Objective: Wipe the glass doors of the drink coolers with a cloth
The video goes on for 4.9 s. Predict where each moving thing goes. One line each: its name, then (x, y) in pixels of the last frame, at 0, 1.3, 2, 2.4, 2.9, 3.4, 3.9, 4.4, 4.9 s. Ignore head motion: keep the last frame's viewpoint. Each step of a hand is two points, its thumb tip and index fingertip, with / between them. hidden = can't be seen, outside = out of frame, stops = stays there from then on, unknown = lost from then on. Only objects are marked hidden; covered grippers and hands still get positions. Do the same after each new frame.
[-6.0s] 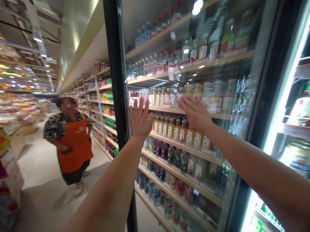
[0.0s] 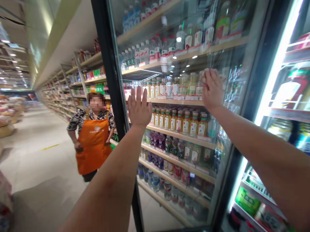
small white cloth: (209, 77) (208, 82) (206, 79) (206, 79) (199, 92) (197, 91) (204, 89) (192, 101) (198, 80)
right hand: (202, 87)/(200, 73) (202, 93)/(197, 82) (201, 90)/(195, 79) (203, 89)/(197, 78) (199, 97)/(191, 87) (195, 99)/(186, 88) (198, 100)/(190, 88) (195, 101)/(185, 92) (195, 94)/(188, 81)

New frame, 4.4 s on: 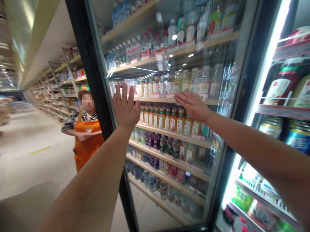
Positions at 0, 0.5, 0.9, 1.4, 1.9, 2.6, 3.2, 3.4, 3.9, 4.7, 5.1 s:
small white cloth: (183, 99) (188, 76) (185, 77) (182, 86) (172, 102) (183, 89) (181, 92) (183, 90) (178, 101) (183, 86) (185, 83)
right hand: (186, 98)/(175, 89) (186, 91)/(178, 78) (181, 92)/(173, 80) (179, 94)/(170, 83) (176, 102)/(164, 95) (181, 95)/(170, 89) (181, 98)/(170, 92) (182, 95)/(171, 88) (180, 105)/(168, 100) (180, 95)/(170, 89) (183, 94)/(173, 86)

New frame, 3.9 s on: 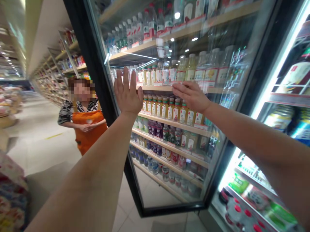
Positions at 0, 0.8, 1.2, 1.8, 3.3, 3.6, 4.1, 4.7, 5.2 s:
small white cloth: (181, 89) (188, 72) (190, 69) (184, 82) (198, 62) (198, 61) (194, 65) (182, 78) (191, 65)
right hand: (183, 93)/(171, 87) (184, 82)/(174, 75) (188, 81)/(177, 72) (188, 84)/(176, 76) (191, 76)/(182, 66) (194, 76)/(184, 66) (187, 82)/(180, 67) (184, 84)/(173, 77) (188, 80)/(177, 71)

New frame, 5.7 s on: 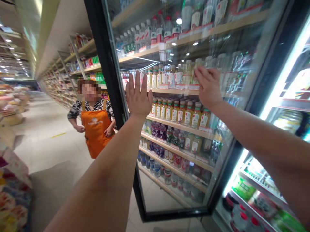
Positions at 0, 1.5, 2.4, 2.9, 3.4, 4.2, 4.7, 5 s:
small white cloth: (201, 74) (196, 78) (204, 71) (194, 87) (187, 87) (183, 95) (197, 79) (188, 86)
right hand: (197, 84)/(187, 74) (194, 85)/(183, 78) (201, 82)/(190, 72) (195, 92)/(183, 86) (191, 89)/(179, 84) (188, 96)/(176, 94) (194, 89)/(184, 82) (191, 93)/(178, 88)

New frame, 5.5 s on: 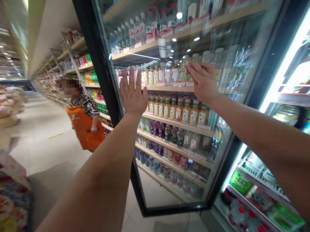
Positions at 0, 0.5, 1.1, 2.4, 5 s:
small white cloth: (195, 70) (176, 102) (199, 77) hidden (178, 100)
right hand: (191, 82)/(181, 73) (180, 103)/(167, 100) (193, 91)/(184, 82) unknown

